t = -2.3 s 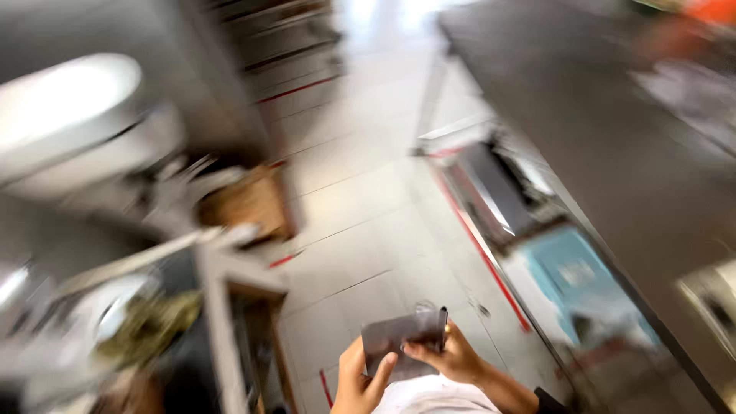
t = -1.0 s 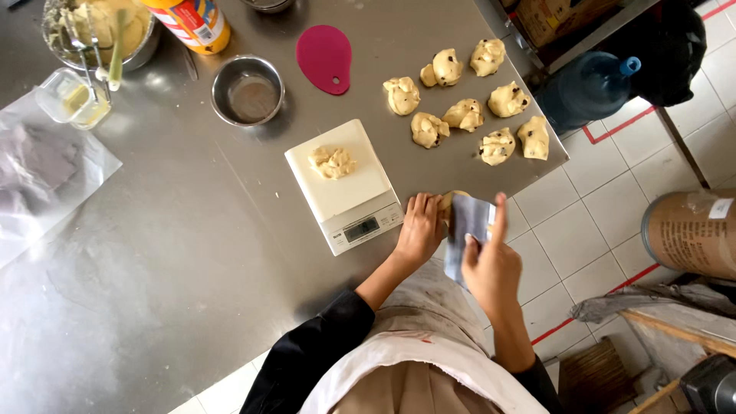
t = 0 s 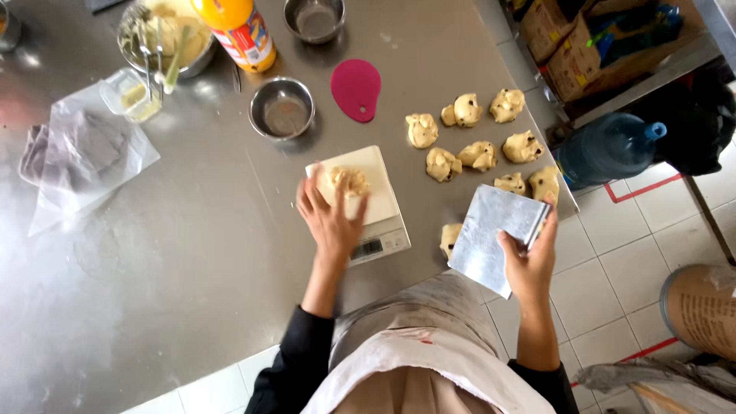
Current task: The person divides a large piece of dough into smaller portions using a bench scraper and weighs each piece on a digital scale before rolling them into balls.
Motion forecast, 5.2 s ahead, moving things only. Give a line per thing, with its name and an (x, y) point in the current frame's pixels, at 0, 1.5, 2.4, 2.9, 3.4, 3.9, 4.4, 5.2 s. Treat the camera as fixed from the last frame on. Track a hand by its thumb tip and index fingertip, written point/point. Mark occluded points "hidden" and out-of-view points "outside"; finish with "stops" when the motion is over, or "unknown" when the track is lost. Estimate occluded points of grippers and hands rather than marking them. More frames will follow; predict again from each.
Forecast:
metal bench scraper: (498, 239) (510, 246) (361, 225) (339, 207) (570, 243) (544, 238) (541, 231) (609, 271)
lumpy dough portion: (348, 181) (348, 181) (348, 181) (348, 181) (348, 181) (348, 181) (348, 181) (459, 184)
chocolate chip dough lump: (451, 239) (456, 244) (456, 250) (456, 250) (467, 242) stops
left hand: (364, 194)/(344, 174) (451, 240)/(452, 232) (332, 211)/(325, 204) (321, 229)/(311, 221) (457, 242)/(454, 235) (462, 254)/(458, 238) (421, 227)/(417, 217) (466, 194)/(466, 191)
right hand: (502, 233)/(549, 197) (512, 242)/(564, 208) (371, 225)/(370, 173) (355, 208)/(349, 157) (573, 245)/(641, 224) (549, 234)/(606, 208) (546, 231)/(601, 203) (618, 273)/(678, 264)

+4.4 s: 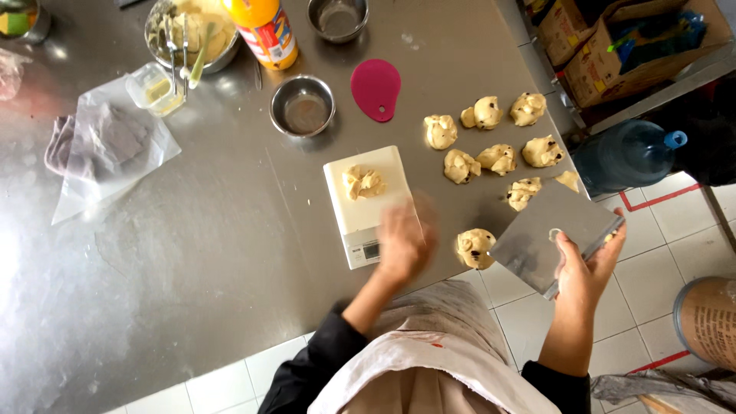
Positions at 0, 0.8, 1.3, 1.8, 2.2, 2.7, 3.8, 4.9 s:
metal bench scraper: (554, 237) (624, 279) (611, 270) (555, 252) (496, 253) (452, 210) (577, 236) (424, 216)
lumpy dough portion: (363, 182) (471, 187) (486, 201) stops
chocolate chip dough lump: (475, 248) (475, 248) (483, 244) (465, 240) (457, 234) hidden (466, 223) hidden
left hand: (431, 230)/(428, 220) (478, 198)/(478, 195) (467, 249)/(482, 222) (463, 254)/(459, 226) (460, 259)/(453, 219) (447, 251)/(447, 228) (465, 233)/(464, 210) (353, 198)/(342, 187)
right hand: (560, 236)/(617, 209) (633, 281)/(696, 273) (620, 271)/(681, 260) (563, 250)/(617, 225) (501, 248)/(539, 209) (457, 232)/(469, 185) (579, 238)/(639, 212) (428, 209)/(453, 169)

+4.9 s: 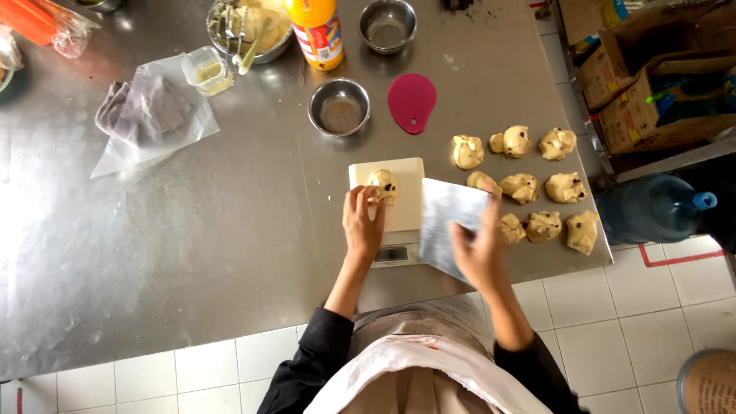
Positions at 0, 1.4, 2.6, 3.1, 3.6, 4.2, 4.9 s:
metal bench scraper: (452, 228) (387, 218) (586, 262) (579, 260) (596, 282) (644, 315) (616, 273)
chocolate chip dough lump: hidden (483, 252) (490, 255) (484, 253) (482, 258) (482, 258) (460, 225)
chocolate chip dough portion: (383, 185) (381, 189) (381, 189) (381, 189) (378, 180) (444, 149) (441, 151)
left hand: (383, 200)/(374, 188) (356, 216)/(351, 208) (485, 272)/(485, 255) (481, 270)/(473, 258) (389, 180)/(378, 165) (454, 156)/(450, 132) (448, 228)/(447, 229)
right hand: (457, 223)/(489, 186) (402, 223)/(396, 174) (588, 259)/(646, 232) (582, 257)/(637, 228) (603, 280)/(663, 260) (651, 314)/(712, 310) (622, 271)/(680, 252)

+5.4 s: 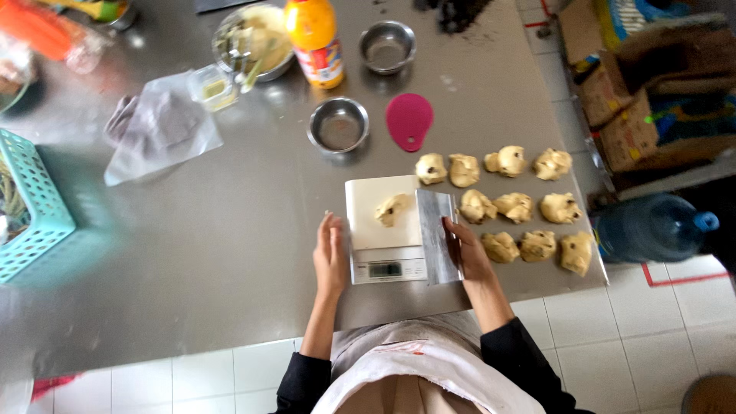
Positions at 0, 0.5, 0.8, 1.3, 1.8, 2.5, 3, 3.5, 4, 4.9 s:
metal bench scraper: (438, 237) (381, 217) (466, 238) (539, 236) (570, 262) (445, 258) (446, 253) (485, 278) (436, 255) (461, 273)
white digital scale: (385, 229) (331, 216) (337, 219) stops
chocolate chip dough lump: (392, 209) (392, 209) (392, 209) (392, 209) (404, 202) (423, 246) (423, 243) (444, 249) (452, 252) (436, 250)
left hand: (335, 229)/(328, 213) (288, 218)/(282, 206) (267, 219)/(265, 211) (279, 215)/(274, 207) (392, 222)/(392, 213) (427, 255)/(427, 237) (420, 245)/(419, 237) (427, 253)/(422, 227) (425, 264)/(425, 250) (431, 259)/(434, 246)
right hand: (451, 223)/(442, 224) (391, 197)/(383, 193) (470, 201)/(465, 214) (541, 226)/(531, 236) (573, 255)/(561, 261) (450, 270)/(472, 223) (449, 254)/(479, 211) (486, 271)/(537, 236) (446, 279)/(457, 229) (462, 272)/(503, 234)

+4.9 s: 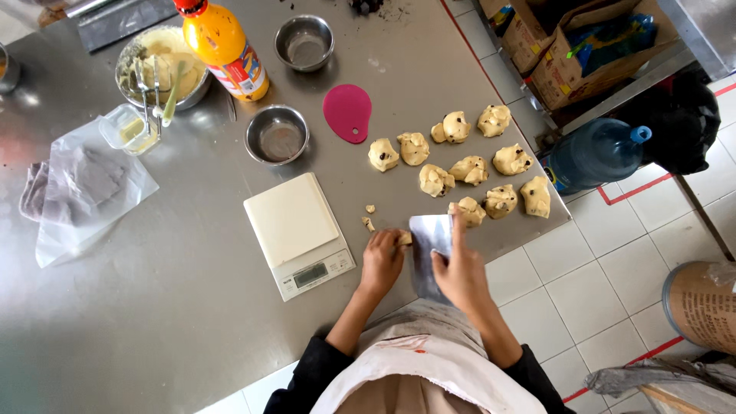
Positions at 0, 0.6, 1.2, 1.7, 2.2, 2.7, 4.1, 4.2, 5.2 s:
metal bench scraper: (432, 255) (401, 244) (418, 258) (459, 255) (410, 254) (434, 262) (404, 255) (409, 266) (461, 259)
chocolate chip dough lump: (404, 238) (415, 233) (413, 244) (411, 258) stops
left hand: (402, 248)/(401, 235) (398, 260)/(394, 245) (386, 244)/(380, 235) (399, 244)/(393, 227) (397, 262)/(393, 249) (390, 236)/(387, 227) (395, 269)/(391, 256) (393, 266)/(387, 254) (387, 235)/(385, 220)
right hand: (434, 253)/(462, 206) (415, 269)/(416, 217) (416, 250)/(444, 200) (460, 249)/(498, 207) (420, 273)/(427, 222) (434, 255)/(467, 213) (418, 274)/(420, 222) (416, 270)/(424, 218) (461, 251)/(496, 208)

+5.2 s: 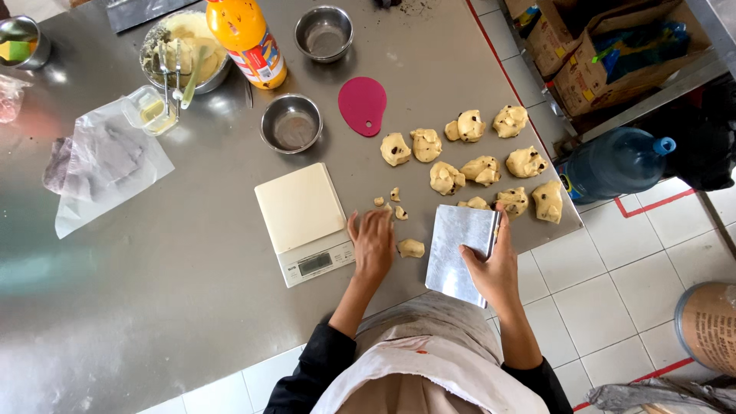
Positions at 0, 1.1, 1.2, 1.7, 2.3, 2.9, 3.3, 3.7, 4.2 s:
metal bench scraper: (462, 254) (409, 247) (416, 256) (470, 255) (416, 254) (403, 253) (487, 258) (475, 256) (480, 255)
chocolate chip dough lump: (411, 248) (411, 248) (411, 248) (411, 248) (395, 252) (396, 248) stops
left hand: (391, 227)/(389, 211) (397, 256)/(395, 245) (394, 251)/(392, 241) (420, 210)/(411, 189) (401, 258)/(394, 247) (393, 263)/(387, 251) (423, 222)/(418, 209) (408, 249)/(400, 226) (407, 242)/(396, 222)
right hand: (462, 246)/(500, 205) (416, 266)/(432, 218) (417, 256)/(443, 212) (472, 248)/(517, 214) (427, 268)/(426, 221) (411, 262)/(417, 212) (487, 250)/(534, 211) (476, 249)/(515, 209) (479, 248)/(520, 208)

